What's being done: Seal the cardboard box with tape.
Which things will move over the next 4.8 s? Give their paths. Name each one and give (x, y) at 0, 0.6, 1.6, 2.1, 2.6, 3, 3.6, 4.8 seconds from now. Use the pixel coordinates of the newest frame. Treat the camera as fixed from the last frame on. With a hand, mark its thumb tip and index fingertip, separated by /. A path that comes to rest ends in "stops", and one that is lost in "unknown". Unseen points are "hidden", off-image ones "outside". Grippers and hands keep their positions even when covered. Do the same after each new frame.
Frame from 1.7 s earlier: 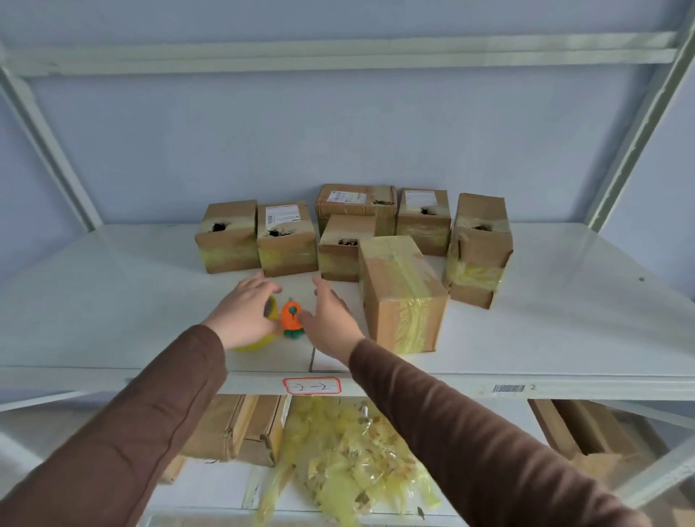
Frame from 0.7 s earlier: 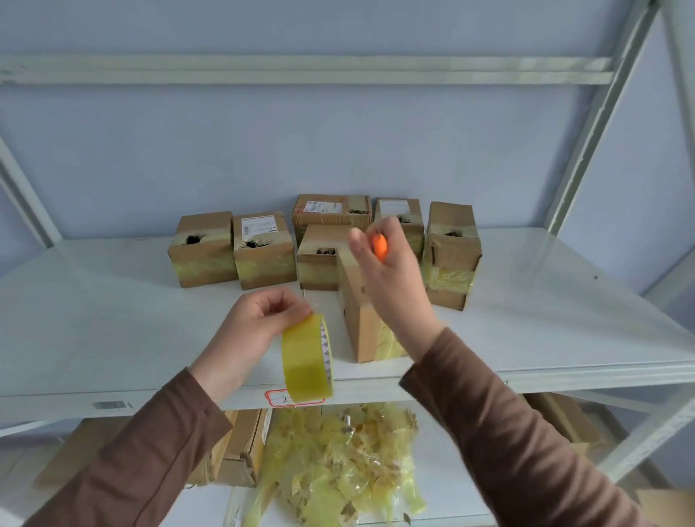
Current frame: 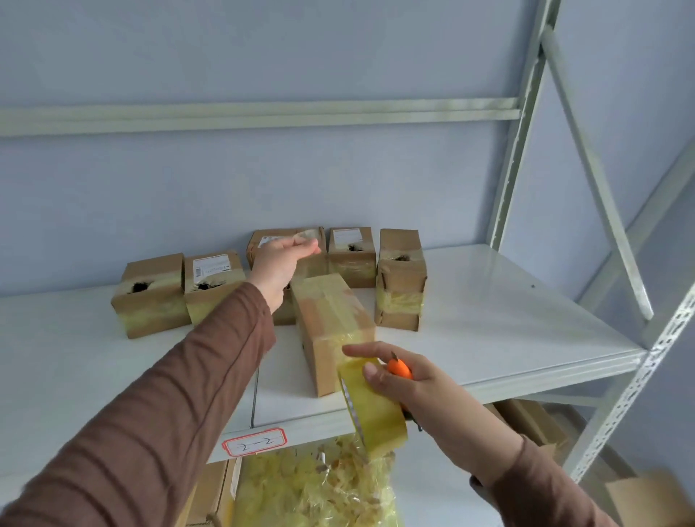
yellow tape roll: (372, 407) (374, 378) (382, 386) (392, 389) (392, 394) (389, 353) (325, 235) (365, 304)
small orange cutter: (399, 369) (394, 341) (405, 355) (419, 358) (418, 369) (422, 337) (358, 246) (406, 295)
cardboard box with white label: (331, 329) (331, 329) (342, 327) (343, 334) (350, 333) (343, 325) (335, 317) (317, 319)
left hand: (322, 242)/(322, 247) (325, 263)/(321, 271) (322, 265)/(308, 288) (321, 271)/(299, 304) (329, 286)/(319, 268) (347, 314)/(356, 295) (345, 297)/(317, 246) (299, 271)/(298, 287)
right hand: (358, 360)/(345, 345) (354, 335)/(353, 329) (365, 351)/(362, 338) (383, 361)/(374, 344) (382, 369)/(374, 352) (388, 331)/(379, 305) (336, 236)/(333, 245) (372, 293)/(368, 266)

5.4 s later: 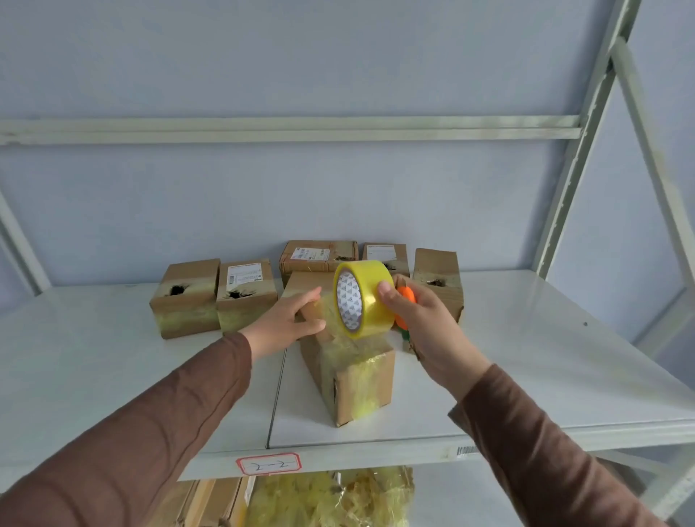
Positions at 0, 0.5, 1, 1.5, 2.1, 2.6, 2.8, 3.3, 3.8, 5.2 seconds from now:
yellow tape roll: (364, 298) (401, 414) (394, 421) (394, 418) (326, 275) (367, 309) (384, 382) (347, 406) (345, 402) (334, 407)
small orange cutter: (404, 303) (422, 375) (415, 388) (421, 393) (368, 273) (403, 284) (409, 344) (373, 383) (372, 391) (369, 325)
cardboard box with white label: (347, 364) (346, 355) (356, 358) (348, 349) (330, 358) (328, 350) (332, 338) (338, 329) (333, 323) (333, 323)
left hand: (324, 324)/(322, 290) (323, 318)/(337, 302) (353, 351)/(364, 317) (358, 366)/(373, 338) (319, 304)/(329, 281) (338, 331)/(335, 276) (334, 329)/(333, 282) (329, 311)/(344, 282) (327, 355)/(323, 359) (339, 356)/(346, 366)
right hand: (374, 287)/(372, 307) (386, 367)/(383, 388) (379, 381)/(378, 398) (385, 379)/(397, 401) (340, 275)/(337, 280) (366, 277)/(365, 295) (371, 338)/(371, 354) (344, 367)/(339, 387) (345, 376)/(351, 397) (365, 326)/(367, 310)

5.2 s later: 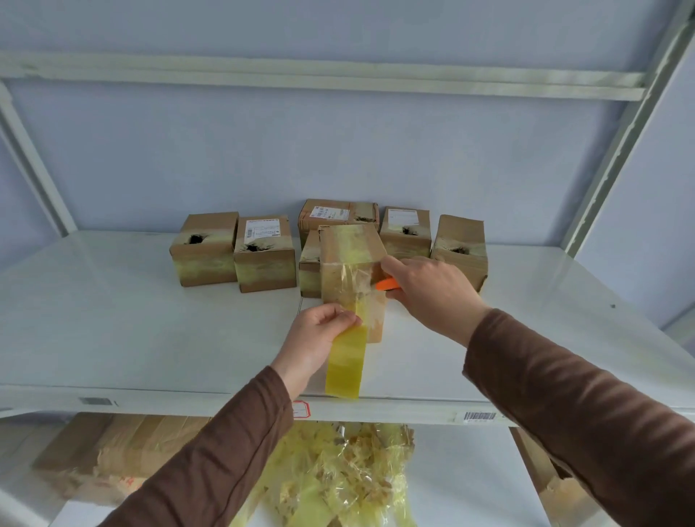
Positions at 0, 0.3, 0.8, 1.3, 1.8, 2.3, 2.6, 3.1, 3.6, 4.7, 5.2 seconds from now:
yellow tape roll: (346, 361) (317, 371) (231, 360) (199, 323) (205, 334) stops
small orange cutter: (388, 285) (393, 294) (263, 302) (251, 334) stops
cardboard box with white label: (352, 277) (352, 277) (352, 277) (352, 277) (352, 277) (352, 283) (352, 284) (358, 282) (358, 319) (364, 307) (356, 331)
left hand: (354, 312)/(361, 322) (337, 321)/(338, 335) (258, 315)/(243, 335) (241, 328)/(241, 287) (320, 274)/(309, 239) (350, 295)/(340, 250) (352, 295)/(339, 252) (328, 282)/(313, 248) (336, 288)/(324, 283) (306, 262)/(328, 280) (345, 301)/(324, 290)
right hand: (383, 285)/(387, 270) (374, 302)/(382, 294) (251, 304)/(262, 311) (263, 319)/(271, 320) (370, 261)/(374, 250) (360, 291)/(370, 255) (360, 297)/(368, 249) (370, 294)/(382, 248) (400, 299)/(423, 316) (435, 263)/(408, 273) (389, 299)/(404, 282)

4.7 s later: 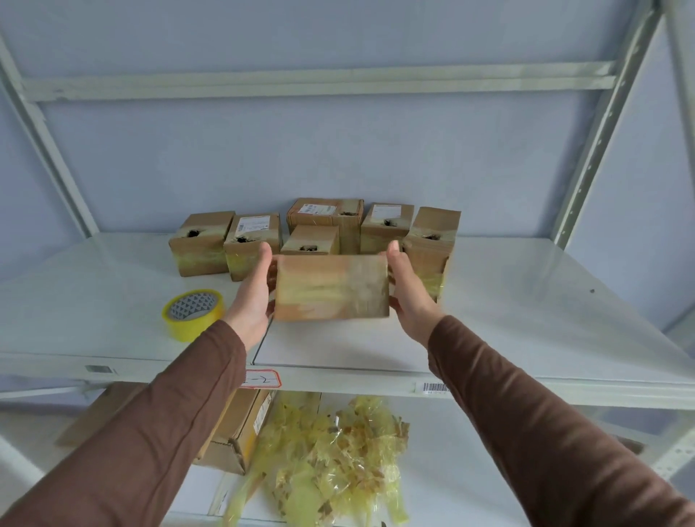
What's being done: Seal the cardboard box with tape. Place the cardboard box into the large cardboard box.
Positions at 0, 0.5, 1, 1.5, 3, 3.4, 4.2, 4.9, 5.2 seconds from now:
cardboard box with white label: (331, 287) (329, 312) (326, 291) (321, 297) (332, 298) (330, 308) (668, 385) outside outside
left hand: (271, 242)/(296, 261) (313, 281)/(300, 274) (290, 240)/(293, 255) (314, 288)/(320, 258) (289, 253)/(293, 258) (313, 287)/(307, 294) (612, 413)/(589, 346) outside outside
right hand: (387, 242)/(373, 256) (354, 279)/(374, 267) (352, 278)/(368, 256) (335, 286)/(333, 260) (354, 276)/(387, 272) (358, 290)/(368, 299) (685, 458)/outside outside outside

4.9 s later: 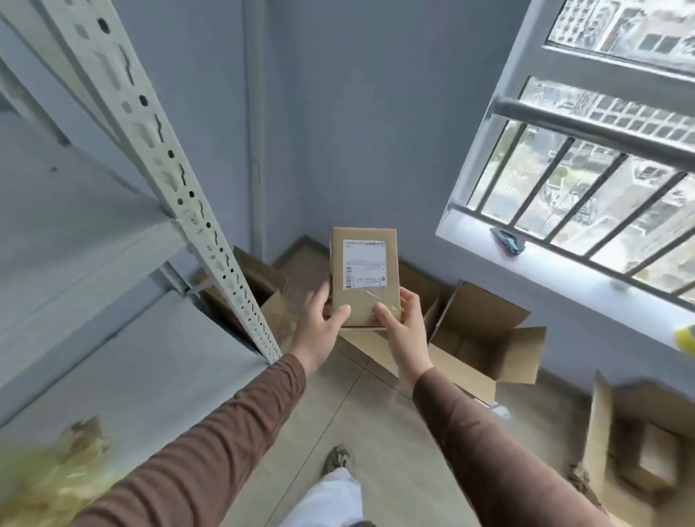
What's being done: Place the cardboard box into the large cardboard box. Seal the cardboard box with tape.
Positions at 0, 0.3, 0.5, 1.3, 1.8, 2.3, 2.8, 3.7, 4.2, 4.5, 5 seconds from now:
cardboard box with white label: (365, 276) (392, 264) (400, 259) (403, 293) (401, 310) (399, 309) (403, 284) hidden hidden hidden hidden
left hand: (348, 304)/(337, 275) (378, 285)/(365, 262) (389, 277)/(377, 256) (393, 299)/(381, 300) (392, 317)/(384, 318) (389, 317)/(380, 320) (380, 290)/(371, 293) (176, 238)/(177, 225) outside outside outside
right hand: (376, 304)/(390, 288) (401, 284)/(412, 272) (412, 275)/(417, 266) (404, 303)/(411, 308) (400, 320)/(407, 323) (398, 321)/(403, 321) (392, 287)/(398, 288) (214, 202)/(199, 197) outside outside outside

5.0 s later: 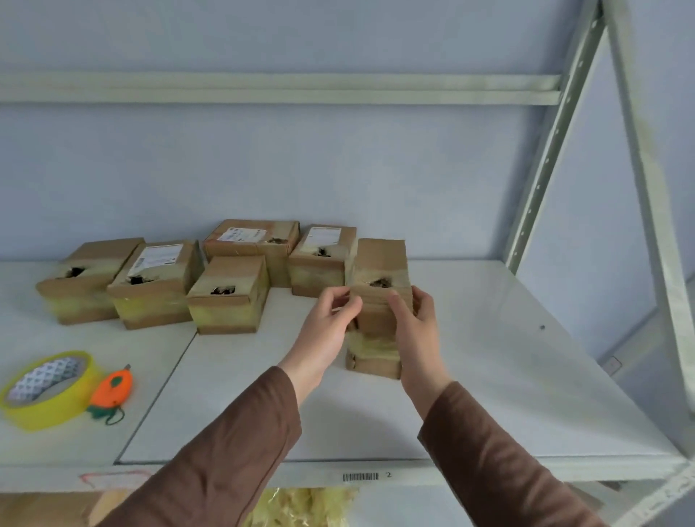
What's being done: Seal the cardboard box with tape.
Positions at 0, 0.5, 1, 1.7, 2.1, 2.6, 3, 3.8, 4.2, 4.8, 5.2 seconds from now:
yellow tape roll: (51, 389) (51, 389) (51, 389) (72, 395) (57, 404) (100, 440) (196, 414) (236, 466) (246, 448) (264, 448) (258, 445)
small orange cutter: (112, 390) (112, 390) (112, 390) (112, 390) (123, 360) (166, 354) (358, 348) (298, 418) (305, 393) (315, 398) (316, 392)
creased cardboard box with hole: (379, 306) (307, 361) (275, 338) (251, 342) stops
left hand: (359, 293)/(356, 287) (240, 285)/(238, 272) (210, 305)/(202, 277) (86, 395)/(113, 351) (107, 383)/(94, 377) (162, 377)/(176, 372) (248, 338)/(239, 361) (297, 250)/(298, 257) (306, 276)/(301, 281) (314, 279)/(281, 300) (300, 265)/(304, 271)
right hand: (392, 292)/(400, 286) (356, 331)/(343, 321) (337, 296)/(337, 295) (114, 385)/(144, 336) (108, 375)/(108, 359) (122, 345)/(165, 354) (331, 317)/(330, 346) (255, 406)/(246, 382) (259, 383)/(259, 369) (279, 388)/(268, 380) (270, 378)/(268, 366)

